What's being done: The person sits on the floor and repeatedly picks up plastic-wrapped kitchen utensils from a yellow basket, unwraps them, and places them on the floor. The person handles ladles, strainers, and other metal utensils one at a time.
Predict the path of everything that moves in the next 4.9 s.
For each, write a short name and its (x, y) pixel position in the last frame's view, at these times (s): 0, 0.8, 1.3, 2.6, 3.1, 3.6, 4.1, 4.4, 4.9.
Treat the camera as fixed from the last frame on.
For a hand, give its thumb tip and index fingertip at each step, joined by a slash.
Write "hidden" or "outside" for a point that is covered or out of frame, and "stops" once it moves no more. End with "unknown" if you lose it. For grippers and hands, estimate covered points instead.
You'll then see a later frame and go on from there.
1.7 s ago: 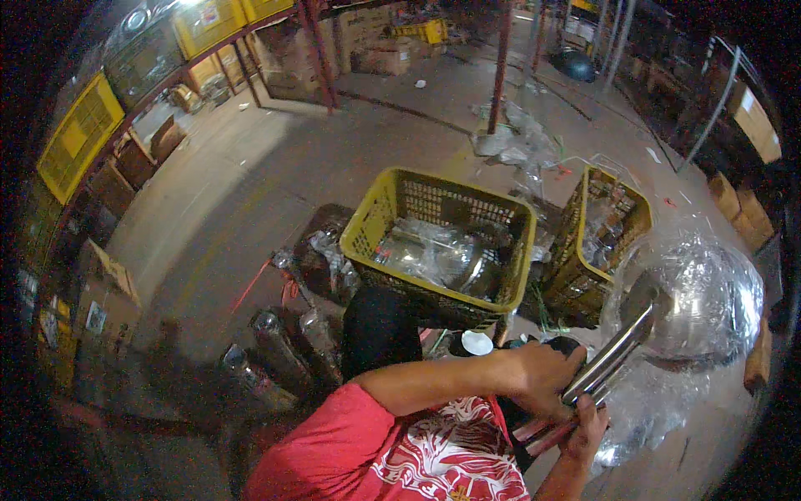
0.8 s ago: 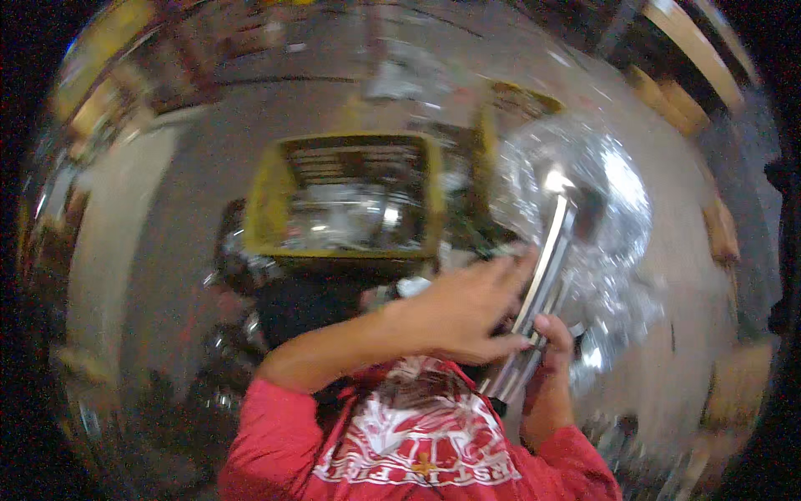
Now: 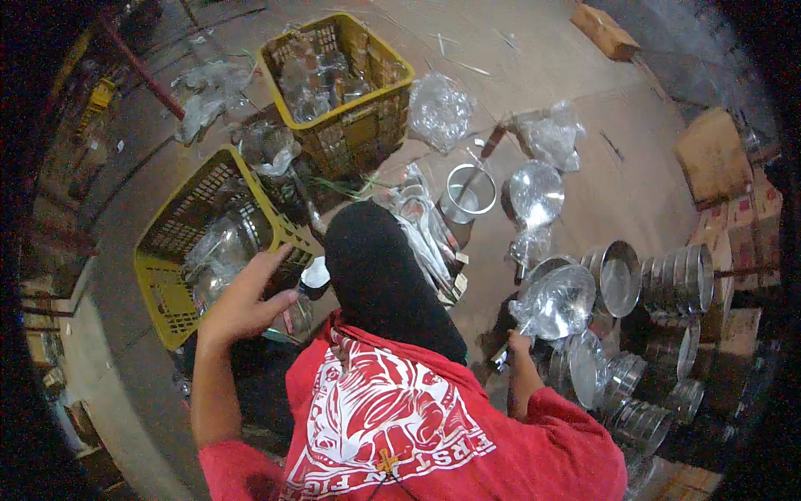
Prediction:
bunch of large plastic-wrapped steel skimmers: (548, 308) (545, 302) (496, 310) hidden hidden hidden hidden hidden hidden
wrapped ladle with wooden handle and red label: hidden hidden hidden hidden hidden hidden (137, 314) (179, 218) (195, 197)
large plastic-wrapped steel skimmer: (219, 250) (219, 250) (219, 250) (210, 237) (211, 245) (207, 263) stops
left hand: (292, 298)/(289, 245) (250, 295)/(247, 274) (180, 293)/(180, 285) (213, 267)/(203, 252) (210, 286)/(203, 269) (218, 327)/(216, 323) (118, 300)/(127, 299) (134, 219)/(156, 217) (165, 282)/(176, 277)
right hand: (507, 334)/(507, 332) (507, 329)/(511, 329) (476, 181)/(475, 174) (276, 327)/(257, 308) (284, 334)/(264, 316) (278, 334)/(258, 316) (247, 319)/(224, 296) (191, 226)/(184, 198) (218, 144)/(209, 151)

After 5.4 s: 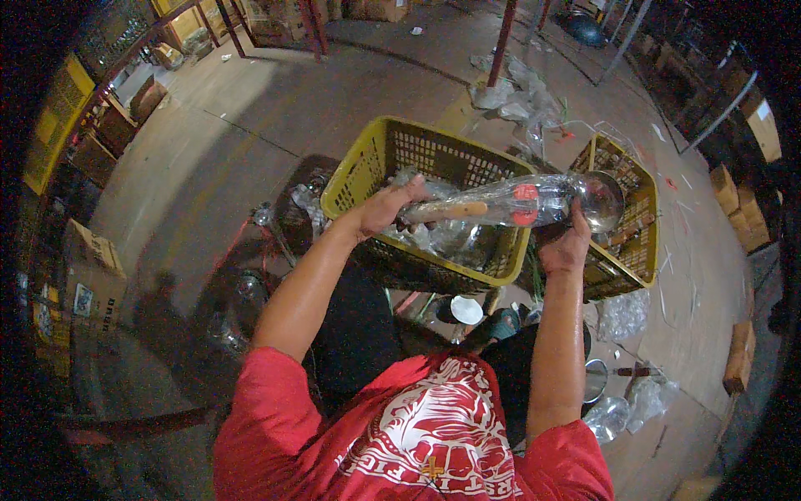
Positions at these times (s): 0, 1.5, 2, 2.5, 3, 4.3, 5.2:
wrapped ladle with wooden handle and red label: (519, 203) (611, 234) (485, 78) (440, 74) (430, 78) (246, 246) (249, 304)
left hand: (419, 180)/(436, 200) (550, 275)/(539, 264) (481, 168)/(488, 169) (445, 154)/(449, 154) (432, 145)/(438, 147) (286, 275)/(293, 278) (278, 348)/(288, 349)
right hand: (577, 197)/(561, 185) (634, 221)/(625, 208) (606, 223)/(580, 215) (586, 227)/(571, 224) (584, 231)/(573, 227) (548, 248)/(563, 249) (548, 256)/(564, 248)

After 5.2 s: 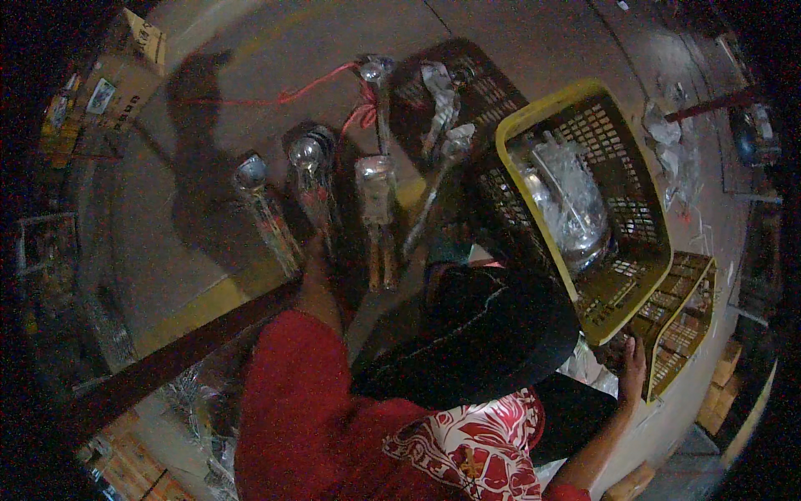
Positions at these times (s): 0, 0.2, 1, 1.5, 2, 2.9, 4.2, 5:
large plastic-wrapped steel skimmer: (566, 200) (566, 200) (566, 200) (566, 200) (563, 207) (602, 215) (737, 243) outside
left hand: (310, 230)/(319, 233) (314, 225)/(323, 229) (298, 197)/(302, 204) (486, 87)/(473, 74) (528, 178)/(534, 175) (552, 157)/(545, 153) (685, 228)/(676, 259) (597, 432)/(606, 412)
right hand: (630, 339)/(638, 336) (632, 338)/(634, 336) (625, 348)/(628, 342) (596, 341)/(606, 326) (565, 355)/(578, 330) (555, 354)/(570, 327) (644, 306)/(628, 289) outside

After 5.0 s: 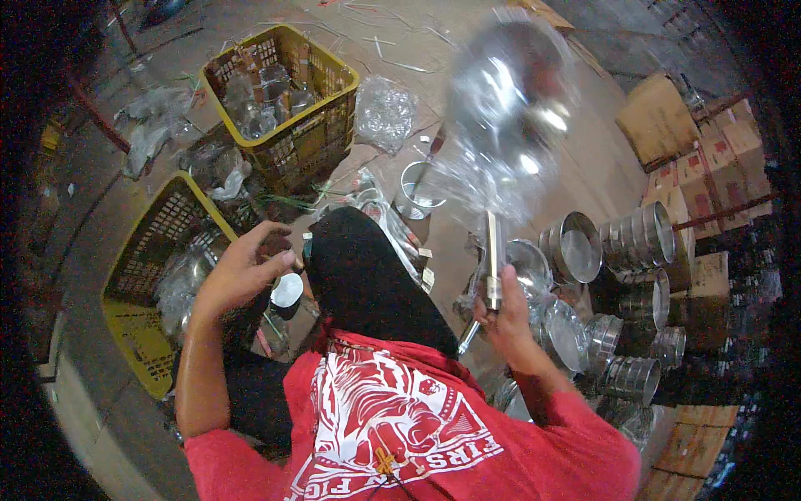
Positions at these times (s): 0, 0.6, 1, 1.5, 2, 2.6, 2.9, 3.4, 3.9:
large plastic-wrapped steel skimmer: (503, 144) (508, 289) (503, 280) hidden hidden hidden hidden hidden hidden
plastic-wrapped all-steel ladles: hidden hidden hidden hidden hidden (185, 267) (160, 244) (144, 196) (163, 178)
left hand: (295, 257)/(289, 235) (295, 266)/(288, 242) (166, 267)/(162, 259) (166, 288)/(165, 285) (188, 265)/(180, 265) (181, 279)/(173, 271) (162, 286)/(161, 291) (158, 248)/(182, 243) (185, 242)/(191, 243)
right hand: (508, 269)/(484, 284) (495, 332)/(484, 347) (486, 284)/(493, 290) (232, 302)/(221, 285) (247, 320)/(237, 302) (253, 331)/(237, 311) (239, 331)/(226, 308) (166, 221)/(167, 235) (177, 222)/(178, 219)

